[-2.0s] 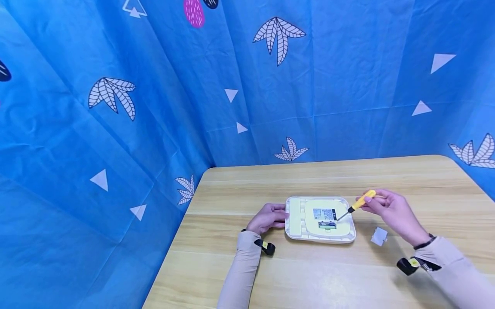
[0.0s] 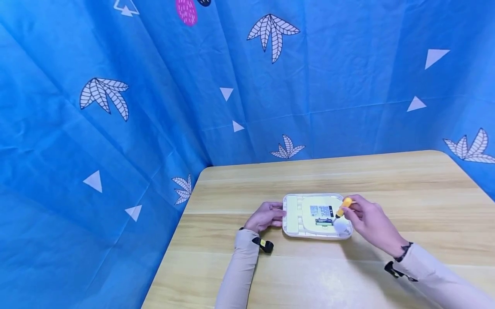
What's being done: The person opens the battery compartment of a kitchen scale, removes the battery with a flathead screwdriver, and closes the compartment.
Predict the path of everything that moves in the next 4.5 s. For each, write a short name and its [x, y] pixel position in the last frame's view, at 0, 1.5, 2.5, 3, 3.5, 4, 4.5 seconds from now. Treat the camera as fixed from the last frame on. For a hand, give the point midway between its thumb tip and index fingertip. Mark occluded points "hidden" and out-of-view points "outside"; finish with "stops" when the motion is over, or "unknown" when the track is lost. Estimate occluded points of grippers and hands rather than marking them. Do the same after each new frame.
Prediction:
yellow-handled flathead screwdriver: [342, 210] [357, 214] [349, 208] [347, 208] [356, 210] stops
right hand: [341, 210] [366, 210] [352, 204] [350, 204] [363, 206] stops

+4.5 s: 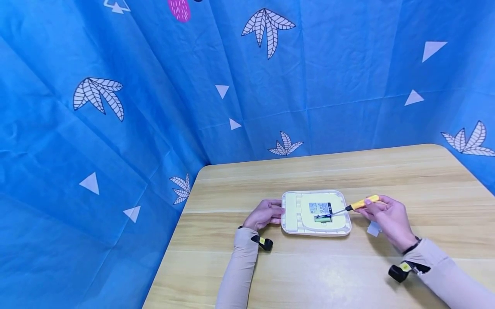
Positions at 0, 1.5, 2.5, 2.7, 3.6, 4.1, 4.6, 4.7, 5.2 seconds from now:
yellow-handled flathead screwdriver: [356, 205] [379, 202] [403, 202] [404, 203] [395, 218] [394, 226] stops
right hand: [364, 201] [387, 197] [407, 197] [405, 200] [392, 218] [386, 235] [388, 233] [387, 233] [391, 234]

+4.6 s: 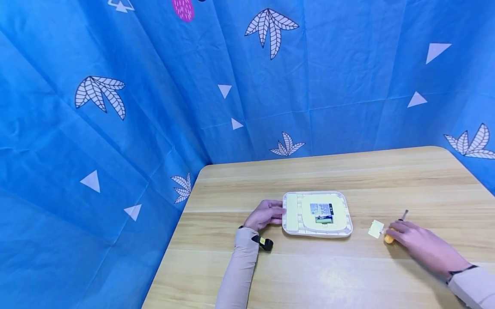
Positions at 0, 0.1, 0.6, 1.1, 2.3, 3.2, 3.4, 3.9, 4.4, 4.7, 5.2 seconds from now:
right hand: [390, 235] [388, 235] [393, 236] [391, 229] [344, 211] [330, 219] [329, 220] [329, 219] [330, 218] [332, 218] [336, 215]

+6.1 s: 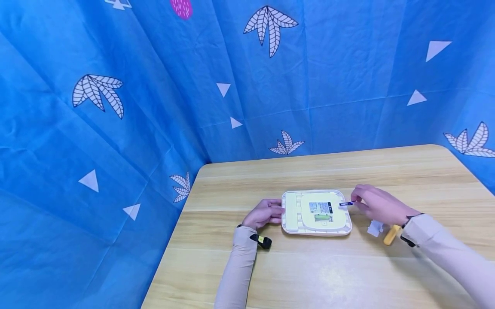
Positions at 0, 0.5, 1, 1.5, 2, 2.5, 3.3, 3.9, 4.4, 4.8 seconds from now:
dark blue battery: [346, 203] [362, 195] [370, 192] stops
right hand: [353, 205] [367, 197] [375, 194] [377, 198] [378, 201] [377, 201] [378, 199] [359, 195] [340, 203] [331, 211]

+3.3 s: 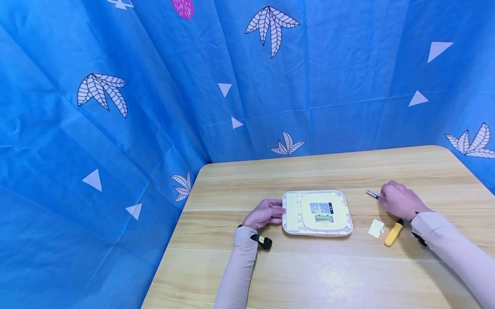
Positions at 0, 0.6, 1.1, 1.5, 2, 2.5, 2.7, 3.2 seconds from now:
right hand: [379, 199] [360, 195] [341, 203] [332, 210] [327, 218] stops

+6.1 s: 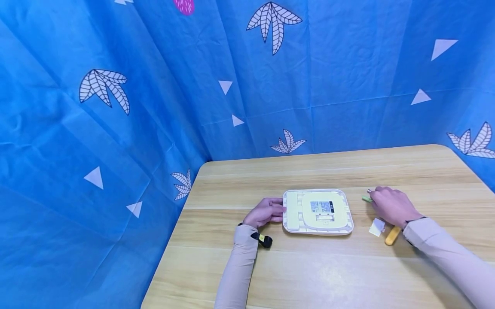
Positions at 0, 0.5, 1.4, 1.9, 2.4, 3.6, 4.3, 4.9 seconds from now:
right hand: [371, 203] [372, 202] [372, 202] [372, 203] [381, 199] [381, 231] [379, 232] [376, 227]

